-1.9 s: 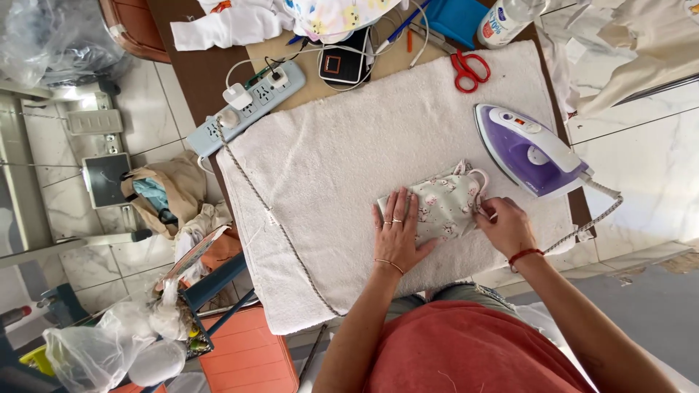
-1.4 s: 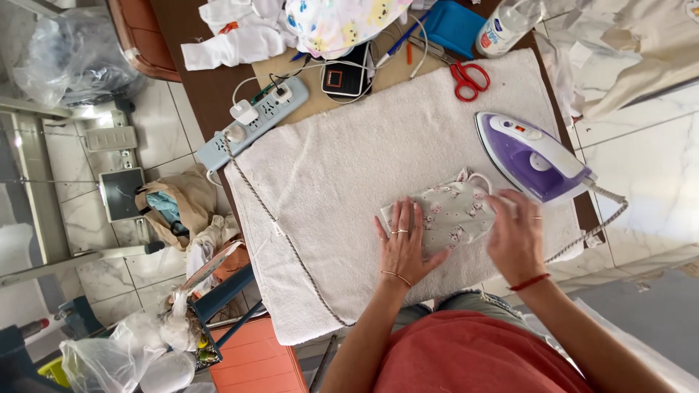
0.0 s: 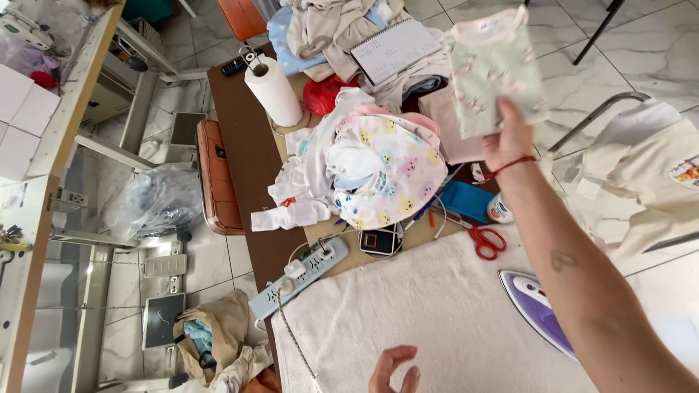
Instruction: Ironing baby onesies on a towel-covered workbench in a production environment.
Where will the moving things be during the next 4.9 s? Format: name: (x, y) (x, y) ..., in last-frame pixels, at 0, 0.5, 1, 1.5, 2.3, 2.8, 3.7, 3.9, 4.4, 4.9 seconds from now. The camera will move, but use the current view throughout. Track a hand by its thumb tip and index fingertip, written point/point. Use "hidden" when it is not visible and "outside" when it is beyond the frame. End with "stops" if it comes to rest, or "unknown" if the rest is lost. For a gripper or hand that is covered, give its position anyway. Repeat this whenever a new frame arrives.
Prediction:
pale green floral baby onesie: (497, 72) (474, 130) stops
white baby onesie with orange teddy bear print: (291, 207) (291, 207) (294, 205) (279, 193) outside outside (442, 364) (441, 366) (445, 365) outside
left hand: (414, 365)/(413, 353) (370, 310)/(374, 301) (298, 219)/(291, 196) (251, 193)/(246, 201) outside outside outside outside (428, 390)/(421, 386) outside
right hand: (495, 103)/(498, 105) (432, 257)/(431, 247) (401, 315)/(393, 291) (403, 320)/(395, 296) outside outside outside/(495, 387) outside/(483, 387) outside/(434, 390) outside

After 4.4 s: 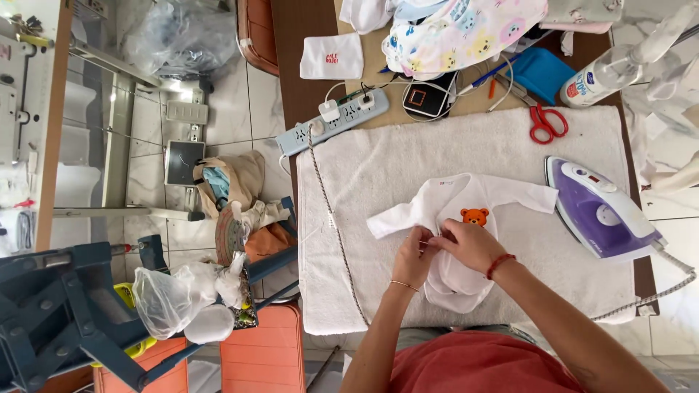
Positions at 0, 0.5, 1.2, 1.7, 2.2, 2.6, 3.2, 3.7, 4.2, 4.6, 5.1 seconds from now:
white baby onesie with orange teddy bear print: (457, 231) (474, 248) (489, 281) (475, 279) (506, 302) (498, 291) (465, 219) (470, 229) (470, 227) (466, 223) (460, 228)
purple and white steam iron: (602, 209) (602, 209) (602, 209) (602, 209) (602, 209) (602, 209) (602, 209) (602, 209) (602, 209) (602, 209) (616, 248)
left hand: (436, 243)/(431, 239) (459, 262)/(460, 273) (477, 323)/(469, 336) (474, 309)/(465, 326) (498, 371)/(486, 384) (414, 288)/(426, 284) (414, 238)/(416, 246) (441, 294)/(430, 297) (415, 213)/(396, 202) (415, 203)/(398, 200) (398, 204)/(389, 203)
right hand: (432, 240)/(446, 241) (458, 269)/(482, 281) (486, 328)/(515, 341) (489, 331)/(509, 333) (513, 386)/(530, 389) (587, 285)/(573, 284) (572, 183)/(566, 194) (571, 170)/(579, 167) (476, 270)/(479, 271) (594, 202)/(606, 189) (600, 231)/(616, 213)

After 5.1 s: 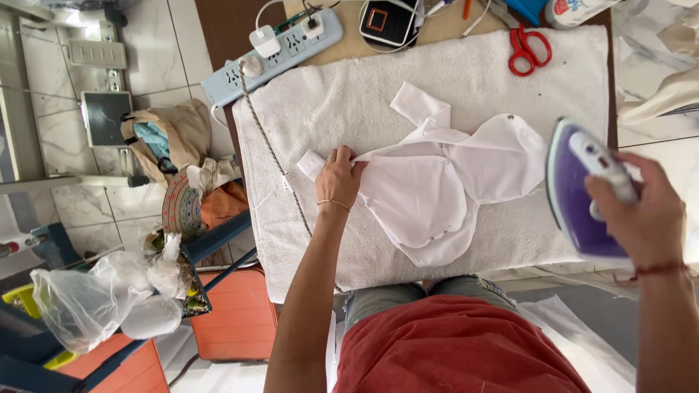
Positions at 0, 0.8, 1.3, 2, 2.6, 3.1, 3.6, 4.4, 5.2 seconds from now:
white baby onesie with orange teddy bear print: (433, 186) (424, 181) (421, 180) (412, 183) (416, 181) (416, 179) (419, 179) (415, 176) (421, 177)
purple and white steam iron: (590, 191) (406, 196) (411, 209) (458, 208) (393, 183) (400, 200) (391, 192) (403, 218) (409, 187)
left hand: (362, 160)/(351, 160) (342, 162)/(332, 158) (340, 164)/(332, 160) (333, 161)/(327, 160) (334, 165)/(328, 165) (329, 166)/(322, 170) stops
right hand: (587, 181)/(604, 158) (397, 206)/(390, 177) (396, 215)/(389, 187) (440, 206)/(451, 178) (372, 190)/(377, 162) (384, 209)/(382, 181) (363, 200)/(367, 169) (383, 228)/(378, 197) (390, 199)/(386, 168)

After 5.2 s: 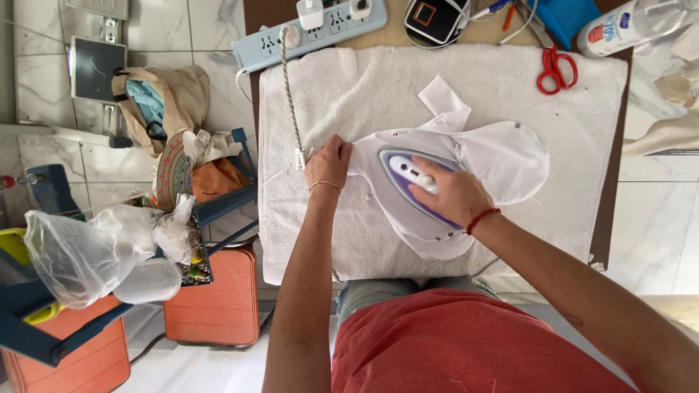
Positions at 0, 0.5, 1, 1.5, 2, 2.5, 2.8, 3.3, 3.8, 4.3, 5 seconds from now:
purple and white steam iron: (426, 183) (544, 225) (590, 242) (590, 248) stops
left hand: (351, 146)/(343, 155) (375, 178)/(386, 163) (453, 258)/(457, 255) (433, 257)/(438, 251) (447, 260)/(440, 248) (438, 244)/(429, 247) (438, 243)/(428, 245) (436, 239)/(427, 240) (425, 233)/(429, 235) (427, 230)/(429, 232) (434, 237)/(435, 223)
right hand: (413, 191)/(413, 160) (534, 226)/(543, 191) (584, 232)/(608, 208) (462, 262)/(455, 244) (460, 257)/(462, 248) (449, 241)/(451, 238) (449, 238)/(451, 236) (448, 234)/(451, 230) (450, 232)/(452, 231) (419, 178)/(425, 164) (538, 131)/(549, 116)

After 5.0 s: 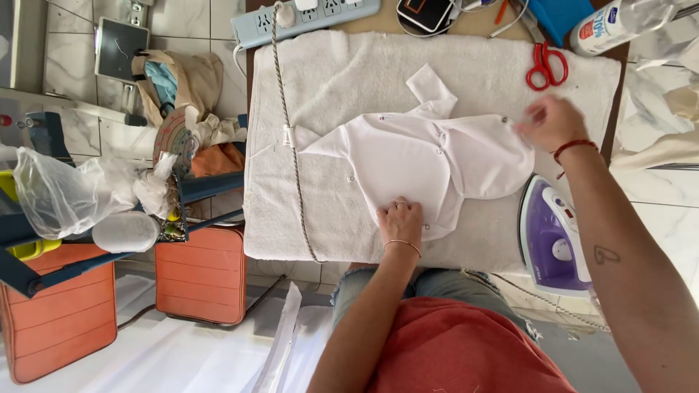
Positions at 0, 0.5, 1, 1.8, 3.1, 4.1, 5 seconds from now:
white baby onesie with orange teddy bear print: (421, 164) (404, 170) (444, 100) (415, 145) (412, 142) stops
purple and white steam iron: (555, 236) (555, 236) (555, 236) (552, 238) (473, 199) (416, 194) (447, 186)
left hand: (410, 225)/(414, 212) (382, 138)/(414, 154) (407, 85)/(407, 75) (374, 185)/(368, 181) (376, 184)/(359, 164) (358, 172)/(355, 167) (435, 242)/(432, 243)
right hand: (521, 127)/(532, 112) (418, 229)/(424, 225) (561, 237)/(576, 230) (555, 231)/(590, 224) (464, 206)/(465, 179) (407, 202)/(404, 177) (433, 200)/(427, 174)

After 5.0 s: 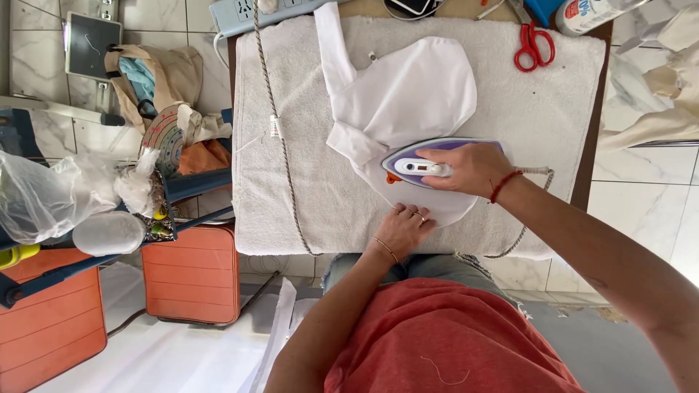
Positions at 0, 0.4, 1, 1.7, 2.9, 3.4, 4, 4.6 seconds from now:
purple and white steam iron: (442, 165) (448, 191) (446, 217) (498, 212) (491, 198) (476, 176) (410, 171) (456, 209)
left hand: (432, 224)/(429, 226) (410, 230)/(409, 231) (342, 194)/(332, 202) (344, 193)/(332, 200) (346, 195)/(334, 200) (361, 178)/(344, 167) (357, 151)/(349, 151) (359, 152)/(346, 155)
right hand: (429, 180)/(421, 154) (439, 208)/(424, 179) (430, 235)/(423, 207) (488, 212)/(495, 186) (470, 190)/(482, 166) (461, 178)/(466, 152) (389, 181)/(387, 155) (444, 232)/(432, 203)

